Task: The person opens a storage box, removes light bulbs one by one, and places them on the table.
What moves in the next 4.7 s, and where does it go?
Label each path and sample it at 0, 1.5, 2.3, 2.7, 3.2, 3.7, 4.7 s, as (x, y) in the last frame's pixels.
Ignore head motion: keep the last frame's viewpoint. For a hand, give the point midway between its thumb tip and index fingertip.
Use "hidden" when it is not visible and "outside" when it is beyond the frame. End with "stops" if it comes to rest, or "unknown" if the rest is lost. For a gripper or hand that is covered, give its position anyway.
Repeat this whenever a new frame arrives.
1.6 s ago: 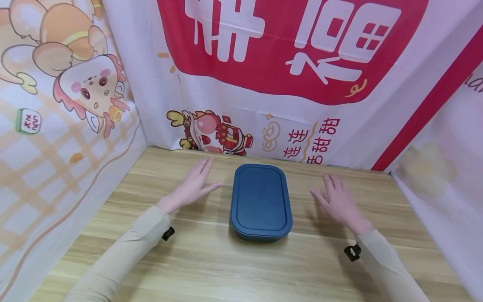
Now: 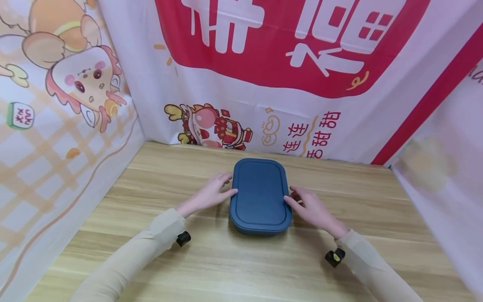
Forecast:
dark blue box lid: (260, 194) (261, 193) (255, 190) (243, 190) (229, 191) (212, 190) (184, 188)
left hand: (233, 181) (233, 183) (226, 179) (215, 178) (203, 178) (187, 176) (161, 176)
right hand: (282, 192) (279, 194) (275, 195) (264, 194) (251, 202) (232, 201) (205, 200)

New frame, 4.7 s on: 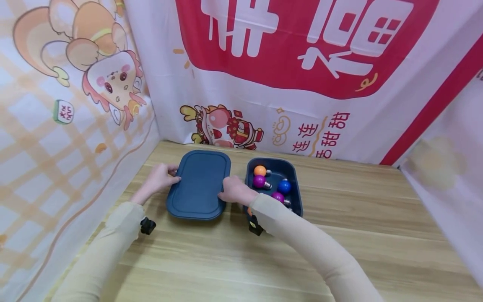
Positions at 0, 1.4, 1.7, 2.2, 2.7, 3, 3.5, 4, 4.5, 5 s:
left hand: (177, 173) (174, 181) (172, 184) (172, 185) (172, 184) (176, 178) (190, 168) (215, 171) (235, 178) (245, 185)
right hand: (219, 196) (213, 199) (212, 200) (211, 199) (212, 199) (211, 195) (222, 183) (245, 184) (264, 190) (271, 195)

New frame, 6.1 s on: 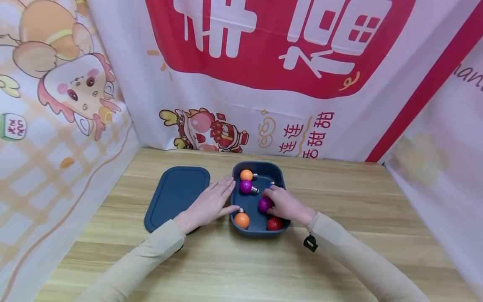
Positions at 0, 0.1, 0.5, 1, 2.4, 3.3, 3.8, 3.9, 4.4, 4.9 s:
purple light bulb: (266, 205) (266, 205) (265, 202) (273, 188) (313, 188) (313, 191) stops
right hand: (260, 204) (260, 203) (258, 201) (268, 187) (307, 188) stops

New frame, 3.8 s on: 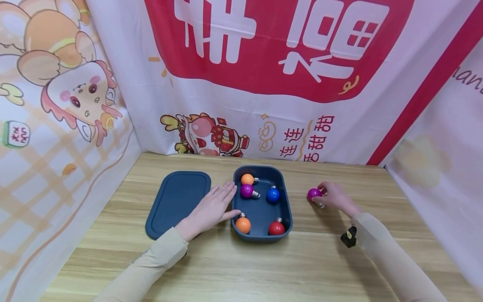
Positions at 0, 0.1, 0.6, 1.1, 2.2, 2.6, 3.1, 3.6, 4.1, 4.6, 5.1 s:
right hand: (311, 194) (311, 194) (310, 194) (310, 195) (305, 188) (294, 190) (279, 191) (264, 187) (252, 188) (244, 187) (242, 190)

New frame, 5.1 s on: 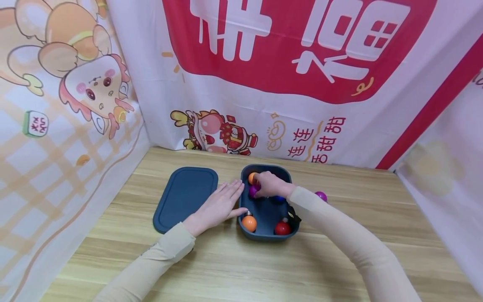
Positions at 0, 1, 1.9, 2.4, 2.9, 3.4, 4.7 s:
purple light bulb: (254, 191) (260, 188) (281, 180) (296, 179) (312, 182) (327, 186) (336, 199)
right hand: (249, 189) (255, 187) (276, 180) (290, 179) (307, 181) (321, 185) (329, 198)

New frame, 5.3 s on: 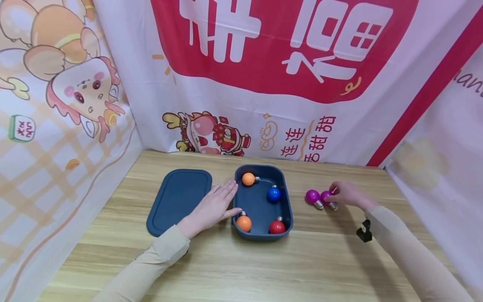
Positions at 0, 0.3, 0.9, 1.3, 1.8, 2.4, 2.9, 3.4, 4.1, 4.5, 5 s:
right hand: (323, 197) (324, 194) (322, 189) (309, 191) (291, 195) (264, 210) (249, 218) (244, 222) (247, 223) (251, 218) (246, 219)

